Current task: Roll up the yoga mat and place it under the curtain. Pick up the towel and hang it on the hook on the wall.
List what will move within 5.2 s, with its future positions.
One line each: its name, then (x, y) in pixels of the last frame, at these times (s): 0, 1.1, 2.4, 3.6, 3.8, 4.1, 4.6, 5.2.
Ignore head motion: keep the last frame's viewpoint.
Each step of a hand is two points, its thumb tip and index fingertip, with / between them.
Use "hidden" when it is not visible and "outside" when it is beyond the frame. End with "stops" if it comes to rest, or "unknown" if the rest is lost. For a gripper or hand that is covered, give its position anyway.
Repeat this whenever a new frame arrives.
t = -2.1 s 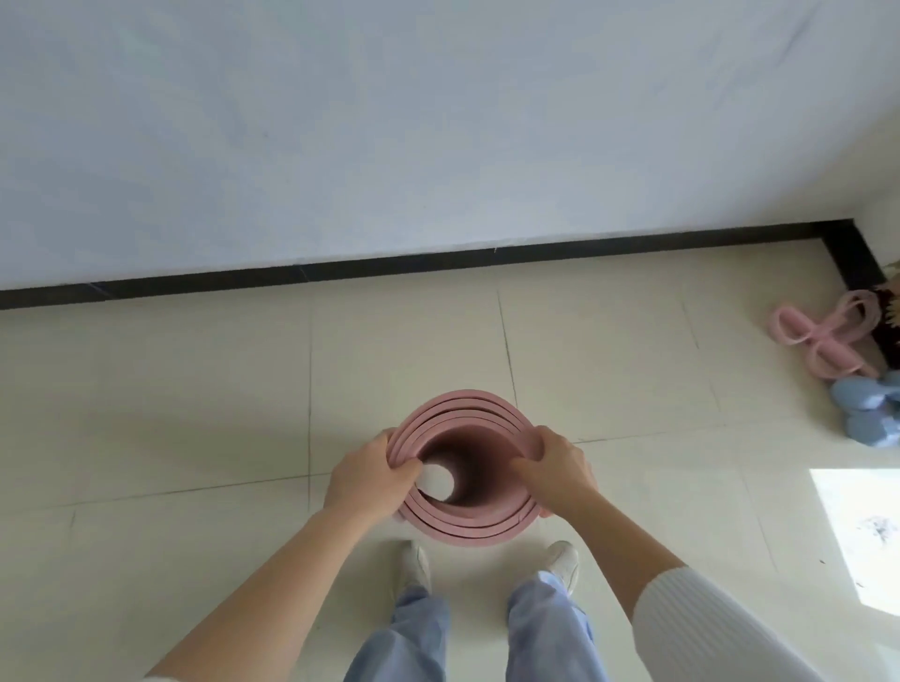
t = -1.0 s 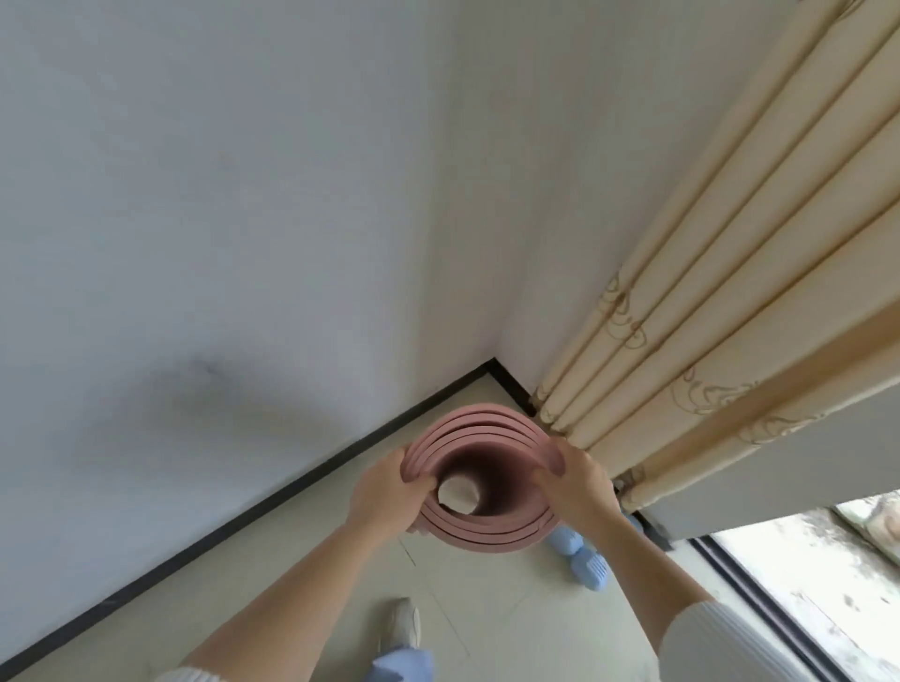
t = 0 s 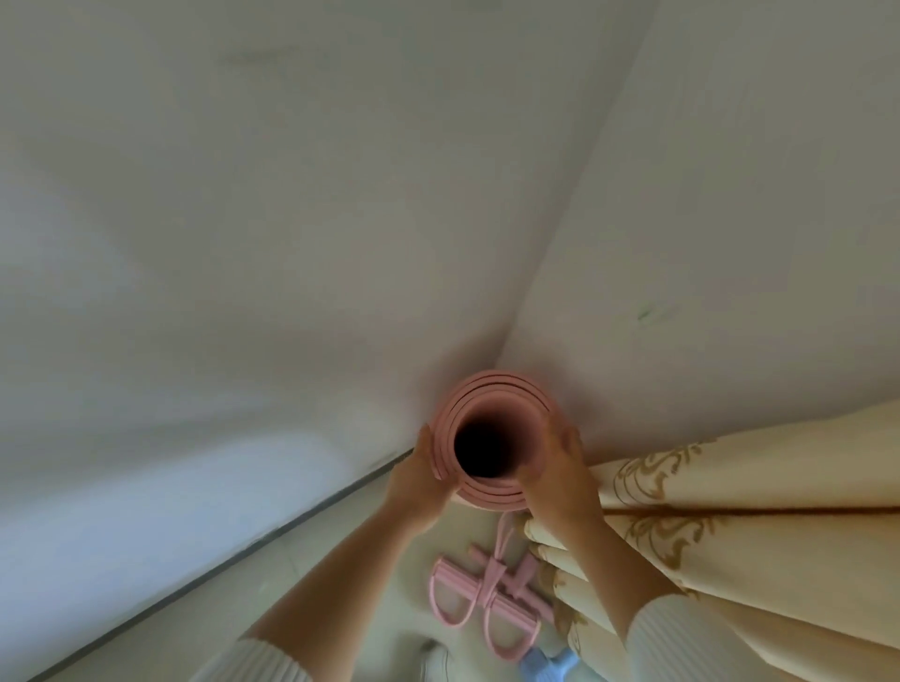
pink rolled yoga mat: (495, 439) (513, 403) stops
left hand: (470, 465)/(436, 422) outside unknown
right hand: (525, 460)/(539, 404) outside unknown

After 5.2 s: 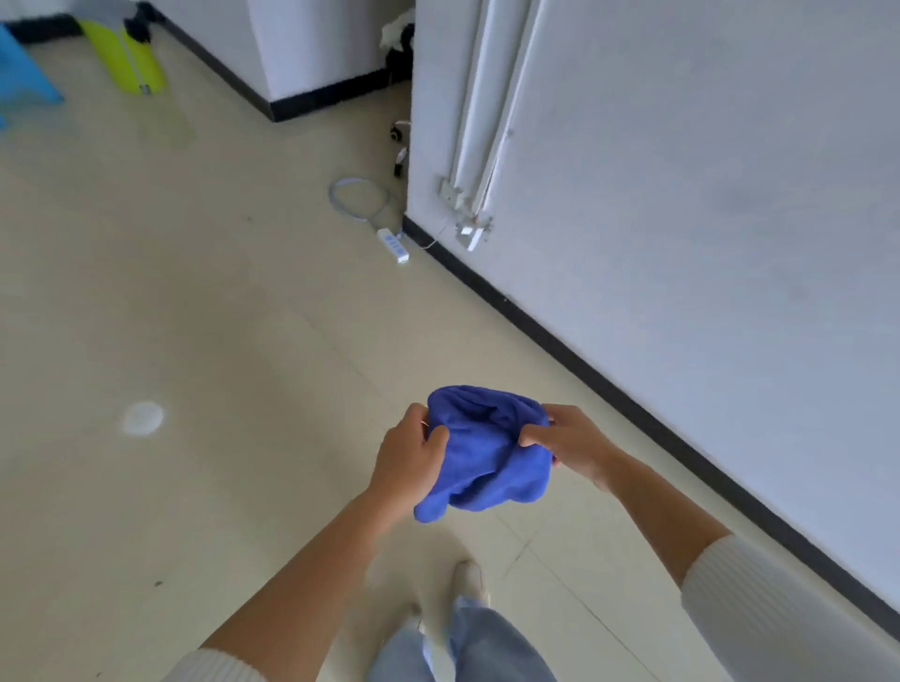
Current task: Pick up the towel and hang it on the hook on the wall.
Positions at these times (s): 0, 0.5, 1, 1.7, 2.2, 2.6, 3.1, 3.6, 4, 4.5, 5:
blue towel: (482, 450) outside hidden hidden hidden hidden hidden hidden hidden hidden hidden
left hand: (437, 426)/(435, 432) outside unknown
right hand: (523, 441)/(518, 441) outside unknown

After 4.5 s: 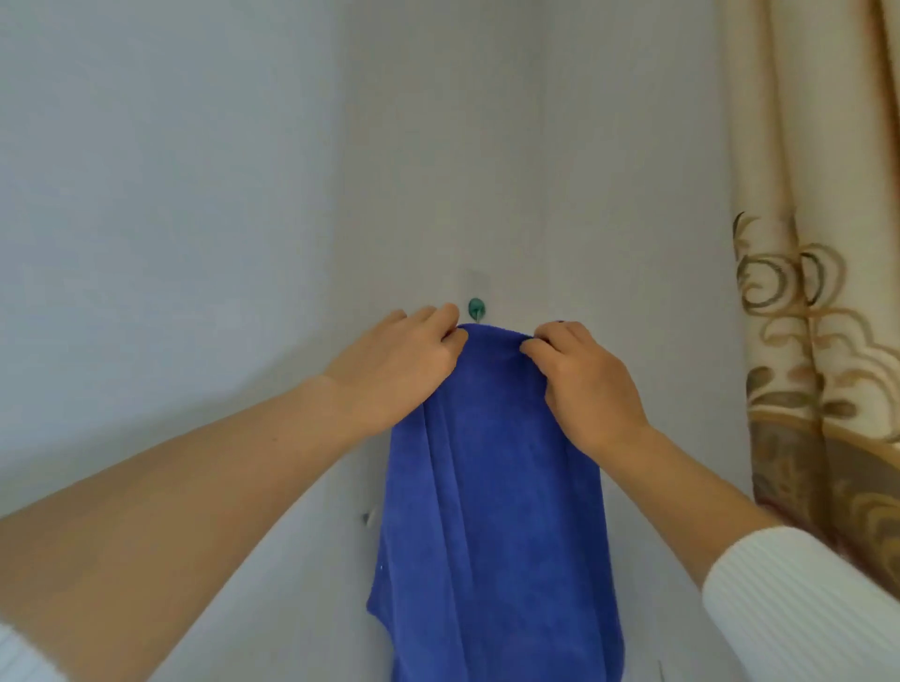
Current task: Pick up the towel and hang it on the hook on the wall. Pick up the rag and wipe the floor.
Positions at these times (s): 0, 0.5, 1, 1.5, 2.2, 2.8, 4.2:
blue towel: (496, 506) (496, 474) (484, 463) (495, 508) outside hidden hidden
left hand: (411, 352)/(431, 351) (433, 349)/(443, 342) (433, 322)/(440, 323) (459, 398)/(467, 363) outside unknown
right hand: (568, 382)/(538, 362) (517, 334)/(502, 333) (517, 320)/(499, 309) (513, 383)/(490, 374) outside unknown

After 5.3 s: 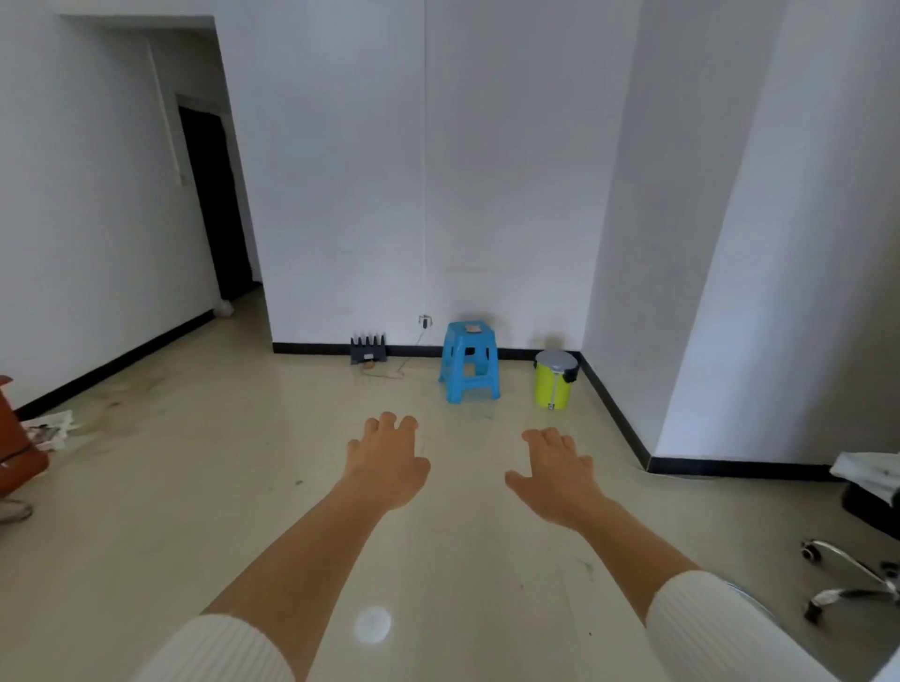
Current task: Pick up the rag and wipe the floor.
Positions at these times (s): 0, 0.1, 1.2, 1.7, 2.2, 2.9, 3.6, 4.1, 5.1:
small grayish-pink rag: (472, 328) (472, 328) (472, 328) (472, 328) (472, 328) (473, 333) (462, 313) (442, 299) (409, 392)
left hand: (421, 452)/(414, 417) (425, 414)/(420, 385) (438, 285)/(435, 278) (457, 285)/(453, 281) (461, 296)/(457, 295) (465, 339)/(459, 336) (455, 314)/(449, 313) (441, 293)/(437, 295) (434, 409)/(423, 411)
right hand: (509, 467)/(524, 431) (498, 425)/(514, 395) (462, 294)/(470, 285) (477, 288)/(482, 282) (478, 297)/(481, 293) (477, 336)/(476, 333) (464, 307)/(466, 306) (434, 290)/(436, 292) (399, 380)/(400, 386)

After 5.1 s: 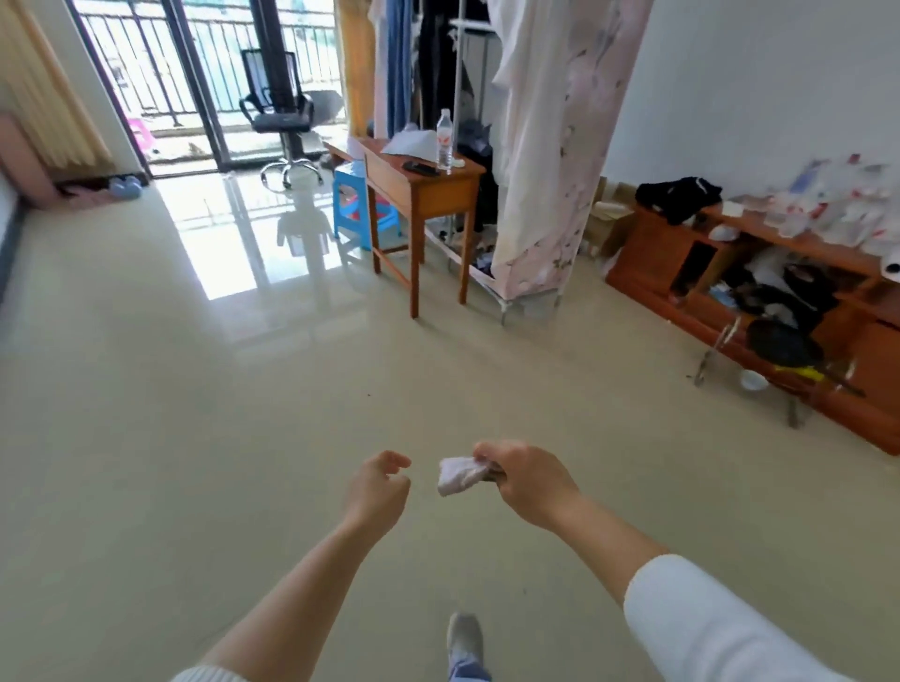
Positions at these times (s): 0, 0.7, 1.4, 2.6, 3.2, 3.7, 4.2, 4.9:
small grayish-pink rag: (465, 474) (311, 267) (238, 161) (163, 105) (122, 103) (93, 133) (106, 206) (89, 235)
left hand: (399, 479)/(412, 461) (257, 277)/(259, 276) (202, 173)/(206, 174) (129, 120)/(126, 121) (98, 126)/(91, 129) (88, 149)/(81, 153) (114, 225)/(106, 230) (89, 249)/(80, 258)
right hand: (494, 459)/(480, 453) (325, 247)/(312, 251) (245, 150)/(232, 149) (159, 97)/(157, 101) (115, 98)/(115, 99) (85, 129)/(89, 132) (97, 203)/(98, 205) (93, 236)/(84, 238)

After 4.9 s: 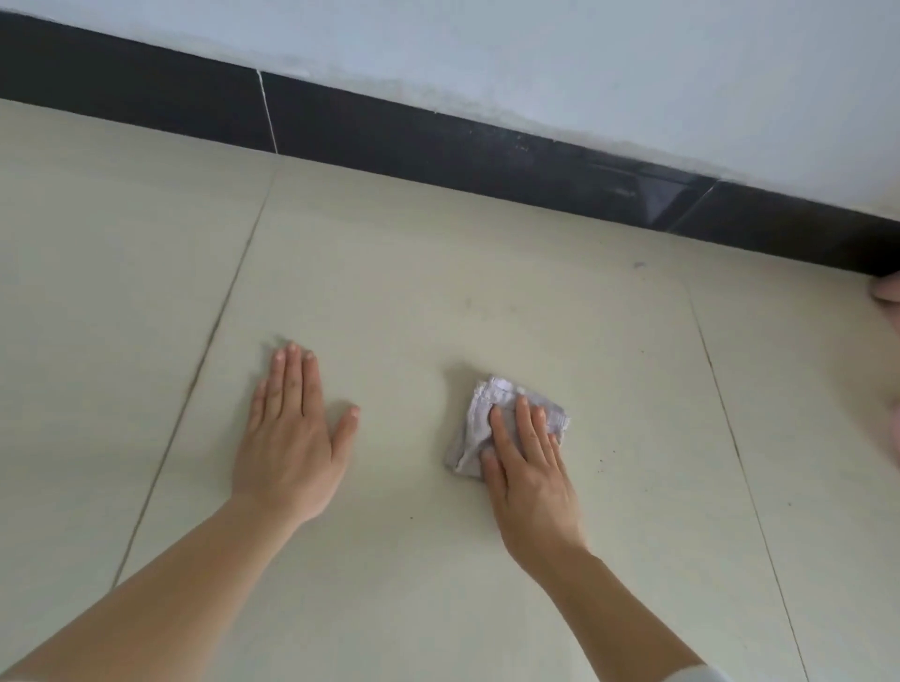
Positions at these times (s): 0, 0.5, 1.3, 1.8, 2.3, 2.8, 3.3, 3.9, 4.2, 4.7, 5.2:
small grayish-pink rag: (506, 426) (535, 299) (516, 296) (506, 276) (563, 322) (360, 647) (631, 397) outside (594, 463) outside (329, 511)
left hand: (351, 408)/(301, 361) (346, 406)/(302, 352) (345, 406)/(302, 353) (344, 406)/(303, 354) (345, 403)/(303, 350) (323, 450)/(305, 394) (323, 503)/(305, 435) (326, 534)/(301, 461) (266, 624)/(260, 531) (244, 625)/(260, 534) (135, 629)/(153, 543)
right hand: (488, 448)/(500, 399) (527, 306)/(533, 284) (505, 299)/(510, 299) (500, 280)/(503, 268) (558, 330)/(560, 322) (421, 677)/(358, 649) (637, 415)/(627, 375) outside (592, 485)/(594, 439) outside (326, 556)/(314, 477)

